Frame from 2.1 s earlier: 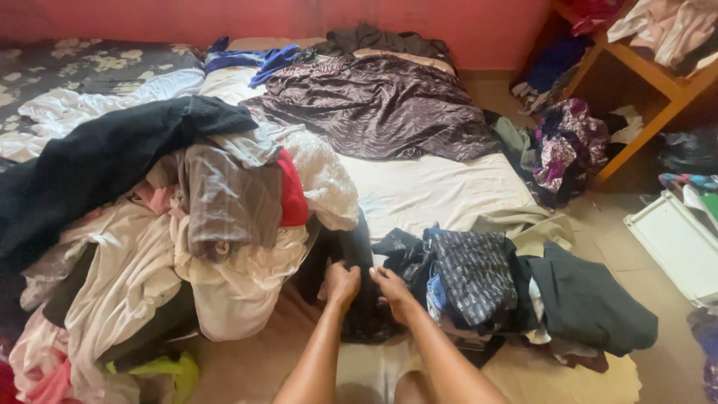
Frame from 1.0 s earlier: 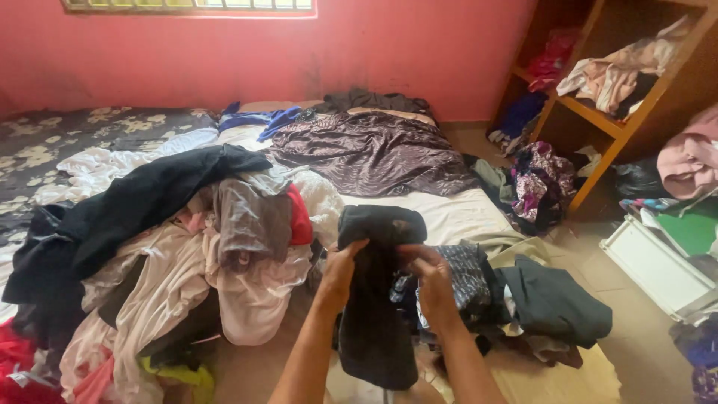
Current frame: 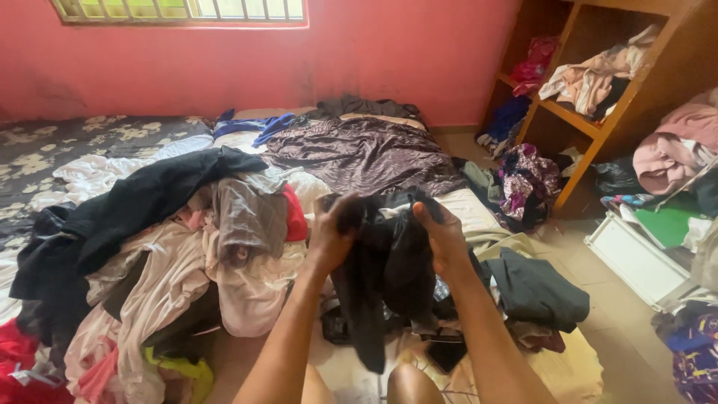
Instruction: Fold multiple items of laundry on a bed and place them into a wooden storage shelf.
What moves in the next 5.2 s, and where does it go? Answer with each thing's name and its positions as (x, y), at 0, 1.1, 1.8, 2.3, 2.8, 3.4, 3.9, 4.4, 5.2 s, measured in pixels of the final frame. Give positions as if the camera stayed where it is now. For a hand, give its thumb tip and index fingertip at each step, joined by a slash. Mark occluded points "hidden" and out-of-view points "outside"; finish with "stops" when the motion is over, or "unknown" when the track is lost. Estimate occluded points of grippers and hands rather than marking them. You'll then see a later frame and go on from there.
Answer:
black shorts: (384, 264) (380, 255) (380, 254) (371, 235) (380, 230) (403, 186) (397, 186) (393, 211) (404, 215)
left hand: (352, 226)/(350, 193) (338, 210)/(339, 193) (386, 187)/(376, 161) (382, 168)/(374, 166) (386, 168)/(338, 150) (415, 251)/(365, 202) (378, 224)/(374, 211) (361, 207)/(380, 194) (368, 211)/(392, 195)
right hand: (417, 207)/(412, 199) (433, 204)/(432, 192) (401, 189)/(399, 178) (386, 194)/(391, 172) (397, 195)/(387, 195) (424, 172)/(394, 170) (428, 172)/(389, 165) (432, 228)/(426, 219) (386, 224)/(397, 194)

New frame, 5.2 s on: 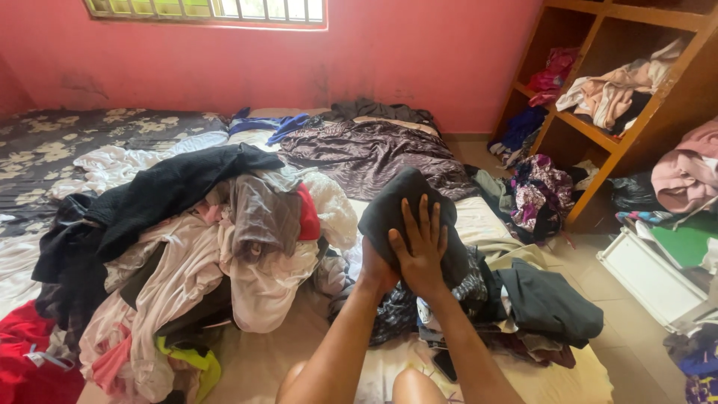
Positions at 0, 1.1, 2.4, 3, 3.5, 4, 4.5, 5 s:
black shorts: (412, 224) (448, 264) (449, 260) (450, 268) (459, 269) (458, 282) stops
light gray jeans: (330, 275) (330, 275) (330, 275) (330, 275) (330, 275) (330, 275) (343, 292) (339, 289)
small white garment: (351, 264) (351, 264) (351, 264) (351, 264) (351, 264) (379, 290) (371, 283) (374, 270)
left hand: (375, 219)/(401, 203) (413, 229)/(438, 233) (450, 270)/(445, 256) (449, 271)/(444, 257) (426, 252)/(424, 243) (374, 287)/(367, 273) (371, 328)/(358, 296) (373, 327)/(363, 312)
right hand: (392, 233)/(406, 203) (466, 254)/(469, 248) (456, 276)/(461, 262) (453, 276)/(456, 260) (453, 246)/(453, 235) (390, 285)/(392, 265) (371, 337)/(376, 296) (376, 344)/(368, 316)

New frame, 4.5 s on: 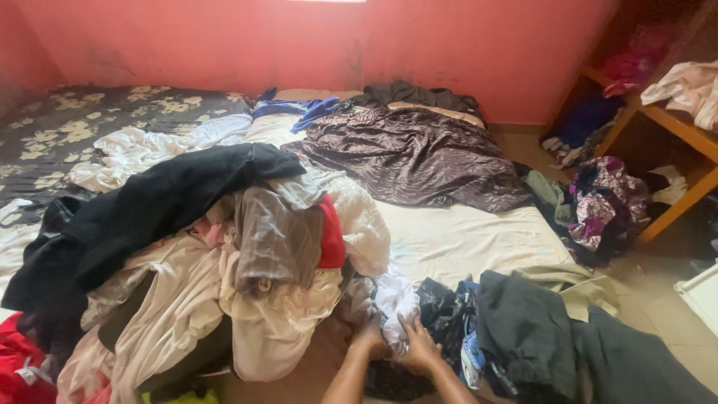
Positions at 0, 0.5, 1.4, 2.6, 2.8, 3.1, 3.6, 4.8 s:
light gray jeans: (361, 303) (356, 298) (395, 333) (455, 251) (455, 258) (435, 252) (447, 175) (398, 210)
small white garment: (395, 305) (467, 402) stops
left hand: (391, 354)/(378, 312) (394, 358)/(383, 336) (414, 281)/(399, 270) (462, 231)/(437, 231) (446, 200)/(413, 168) (427, 184)/(419, 163) (484, 301)/(437, 209) (327, 247)/(350, 230)
right hand: (390, 366)/(400, 314) (395, 370)/(389, 334) (427, 280)/(437, 278) (514, 186)/(495, 172) (495, 216)/(489, 177) (473, 211)/(468, 182) (546, 66)/(501, 60) (444, 288)/(437, 291)

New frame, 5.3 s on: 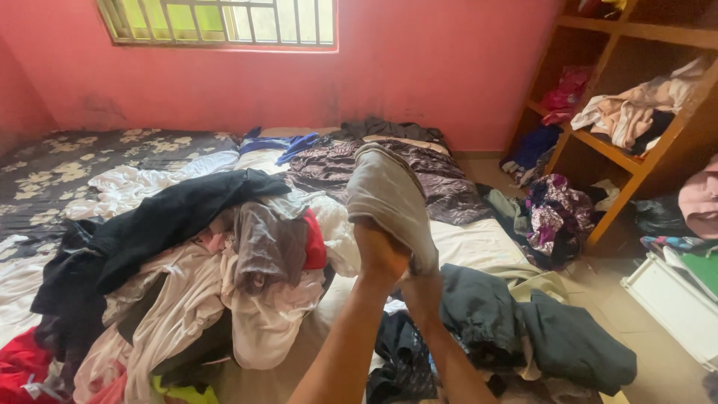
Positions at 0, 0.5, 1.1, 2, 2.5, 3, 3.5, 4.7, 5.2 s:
black shorts: (479, 311) (479, 311) (479, 311) (479, 311) (479, 311) (479, 311) (479, 311) (479, 311) (497, 278)
light gray jeans: (390, 208) (407, 236) (412, 242) (474, 269) (503, 296) (525, 287) (566, 264) (553, 304) (579, 314)
left hand: (350, 222)/(370, 205) (365, 266)/(377, 255) (424, 300)/(432, 220) (441, 267)/(446, 264) (481, 292)/(473, 257) (505, 270)/(493, 257) (539, 234)/(518, 239) (546, 311)/(550, 300) (511, 255)/(508, 237)
right hand: (403, 262)/(414, 251) (428, 266)/(424, 249) (444, 247)/(445, 228) (527, 319)/(518, 287) (562, 269)/(551, 288) (593, 260)/(581, 268) (617, 249)/(619, 244) (559, 304)/(566, 291) (516, 259)/(514, 250)

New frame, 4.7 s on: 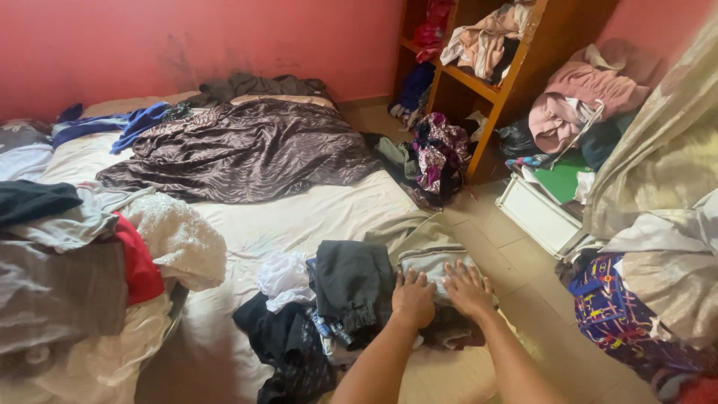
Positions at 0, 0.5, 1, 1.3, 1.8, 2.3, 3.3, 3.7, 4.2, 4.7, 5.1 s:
black shorts: (355, 283) (364, 292) (334, 334) stops
light gray jeans: (440, 275) (463, 281) stops
dark patterned shorts: (286, 346) (286, 346) (286, 346) (260, 368) (257, 352) (160, 313) outside (107, 361) outside outside outside
small white garment: (286, 278) (286, 278) (271, 294) stops
left hand: (430, 298)/(433, 283) (373, 261)/(368, 237) (241, 318)/(236, 300) (241, 344)/(226, 335) (236, 319)/(242, 317) (100, 236)/(118, 217) (107, 320)/(108, 289) (81, 282)/(95, 276) (55, 360)/(18, 336) (32, 305)/(72, 295) outside/(30, 298)
right hand: (443, 282)/(448, 263) (385, 258)/(382, 246) (281, 319)/(279, 303) (267, 367)/(294, 327) (287, 354)/(285, 341) (267, 304)/(246, 302) (126, 155)/(113, 139) (183, 138)/(188, 116) (213, 223)/(211, 194) (174, 220)/(178, 210) (197, 193)/(197, 190)

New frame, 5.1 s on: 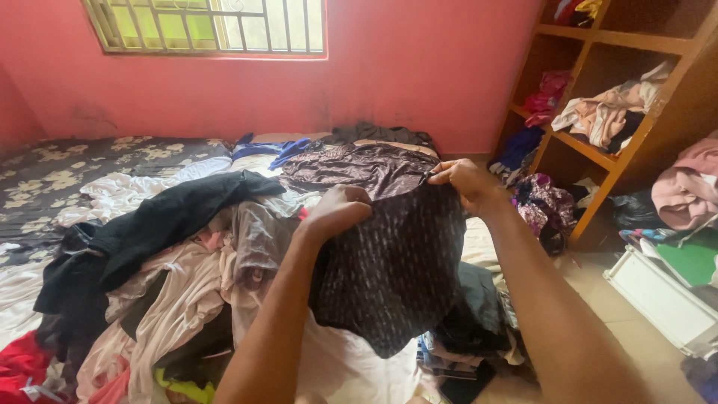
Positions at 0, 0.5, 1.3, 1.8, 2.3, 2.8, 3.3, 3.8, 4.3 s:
dark patterned shorts: (390, 267) (382, 263) (379, 268) (381, 263) (387, 248) (390, 222) (434, 241) (485, 267) (519, 285)
left hand: (365, 212)/(365, 208) (333, 204)/(338, 201) (392, 173)/(387, 159) (373, 218)/(366, 221) (384, 215)/(348, 204) (388, 244)/(361, 229) (401, 227)/(416, 220) (452, 236)/(475, 237) (484, 243)/(502, 242)
right hand: (433, 177)/(431, 176) (424, 190)/(415, 185) (384, 188)/(391, 162) (405, 181)/(399, 165) (416, 172)/(415, 152) (414, 176)/(417, 158) (501, 247)/(500, 229) (488, 257)/(507, 224) (526, 269)/(522, 262)

